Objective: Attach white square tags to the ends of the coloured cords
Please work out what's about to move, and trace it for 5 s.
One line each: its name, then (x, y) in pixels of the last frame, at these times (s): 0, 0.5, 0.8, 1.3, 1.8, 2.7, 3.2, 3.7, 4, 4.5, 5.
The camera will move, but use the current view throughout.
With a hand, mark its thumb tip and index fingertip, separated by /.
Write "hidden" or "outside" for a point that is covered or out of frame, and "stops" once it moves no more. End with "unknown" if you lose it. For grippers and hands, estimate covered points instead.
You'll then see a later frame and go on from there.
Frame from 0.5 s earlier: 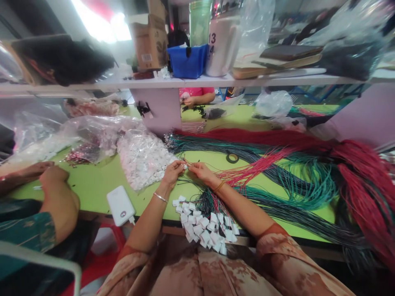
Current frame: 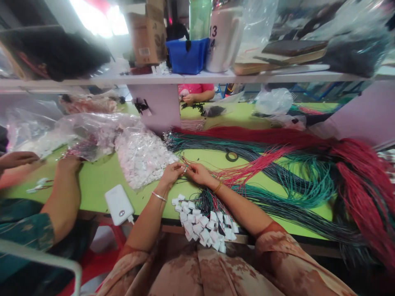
left hand: (188, 168)/(186, 168) (186, 171)/(183, 170) (186, 167)/(185, 166) (186, 166)/(184, 165) (188, 166)/(185, 166) (186, 166)/(184, 165) (187, 165)/(185, 165) (191, 167)/(187, 168) (197, 204)/(201, 200) (173, 166)/(176, 165) (183, 163)/(180, 161)
right hand: (186, 170)/(190, 175) (194, 164)/(194, 165) (193, 157)/(193, 160) (193, 166)/(195, 169) (190, 168)/(192, 172) (194, 156)/(195, 158) (194, 167)/(195, 170) (193, 169)/(196, 171) (191, 175)/(193, 177) (191, 172)/(191, 174) (190, 167)/(192, 169)

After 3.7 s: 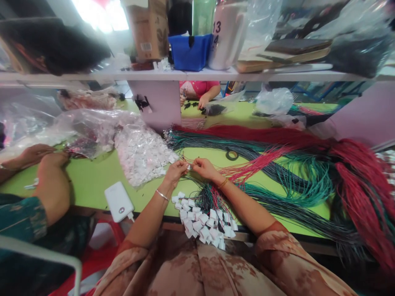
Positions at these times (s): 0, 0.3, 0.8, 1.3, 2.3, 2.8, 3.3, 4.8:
left hand: (191, 165)/(187, 166) (197, 202)/(201, 198) (173, 164)/(176, 164) (183, 161)/(180, 159) (189, 166)/(184, 165) (183, 170)/(180, 169) (184, 166)/(180, 166) (187, 167)/(182, 167)
right hand: (193, 167)/(195, 170) (190, 173)/(193, 175) (191, 171)/(191, 172) (190, 165)/(192, 167) (189, 168)/(192, 170) (186, 170)/(188, 173) (187, 160)/(189, 162) (189, 157)/(189, 160)

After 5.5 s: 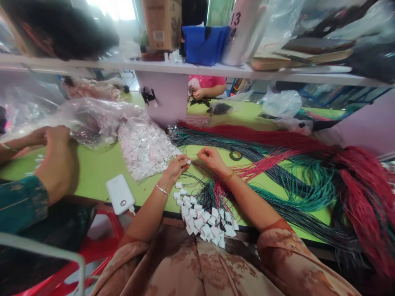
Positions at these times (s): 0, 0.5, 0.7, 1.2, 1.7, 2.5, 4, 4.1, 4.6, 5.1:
white square tag: hidden hidden hidden hidden hidden (186, 157) (181, 163) (182, 163) (181, 164) (186, 161)
left hand: (190, 160)/(188, 160) (191, 159)/(189, 160) (193, 160)/(190, 161) (203, 169)/(201, 169) (184, 169)/(184, 169) (186, 157)/(183, 156) (183, 164)/(183, 162) (183, 164)/(183, 162) (182, 165)/(183, 163) (187, 159)/(185, 158)
right hand: (200, 156)/(200, 158) (197, 162)/(198, 165) (194, 163)/(197, 166) (198, 158)/(200, 163) (189, 172)/(187, 172) (193, 161)/(196, 165) (201, 157)/(200, 156) (199, 158)/(198, 157) (196, 164)/(195, 161) (194, 158)/(194, 159)

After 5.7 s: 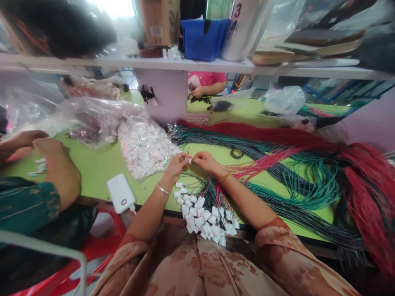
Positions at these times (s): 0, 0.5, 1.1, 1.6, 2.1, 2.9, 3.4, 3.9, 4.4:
left hand: (190, 159)/(188, 158) (189, 160)/(187, 160) (188, 159)/(186, 158) (187, 157)/(186, 156) (188, 157)/(186, 156) (191, 158)/(189, 159) (192, 158)/(190, 159) (187, 165)/(187, 167) (173, 160)/(174, 157)
right hand: (193, 160)/(196, 163) (193, 155)/(194, 159) (192, 145)/(193, 147) (192, 159)/(195, 162) (192, 160)/(197, 165) (194, 162)/(197, 166) (194, 158)/(196, 163) (191, 170)/(190, 171) (192, 165)/(192, 167)

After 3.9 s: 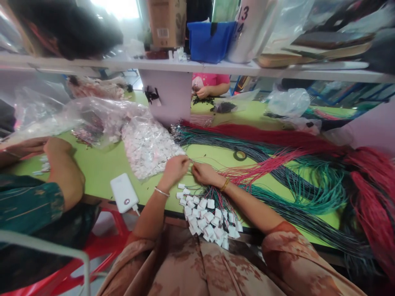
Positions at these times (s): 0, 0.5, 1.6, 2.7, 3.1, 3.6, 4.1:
left hand: (190, 166)/(190, 168) (176, 160)/(177, 157) (191, 159)/(188, 161) (187, 164)/(183, 167) (187, 164)/(183, 167) (187, 165)/(184, 167) (189, 161)/(186, 160)
right hand: (194, 171)/(193, 172) (194, 166)/(195, 168) (192, 165)/(193, 166) (197, 163)/(198, 164) (199, 156)/(202, 158) (197, 159)/(197, 161) (198, 154)/(201, 157)

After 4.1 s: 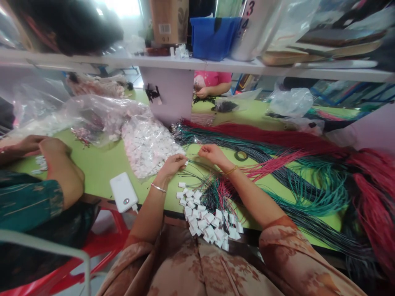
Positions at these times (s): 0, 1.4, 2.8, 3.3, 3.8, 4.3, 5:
dark tape roll: (241, 155) (241, 155) (241, 155) (241, 155) (241, 155) (241, 155) (230, 149)
left hand: (189, 161)/(187, 160) (195, 160)/(193, 158) (193, 160)/(192, 158) (193, 159)/(192, 158) (196, 161)/(193, 161) (198, 172)/(195, 171) unknown
right hand: (199, 154)/(202, 156) (197, 160)/(199, 165) (201, 153)/(202, 157) (199, 160)/(199, 164) (195, 163)/(196, 167) (194, 155)/(198, 155) (232, 149)/(232, 155)

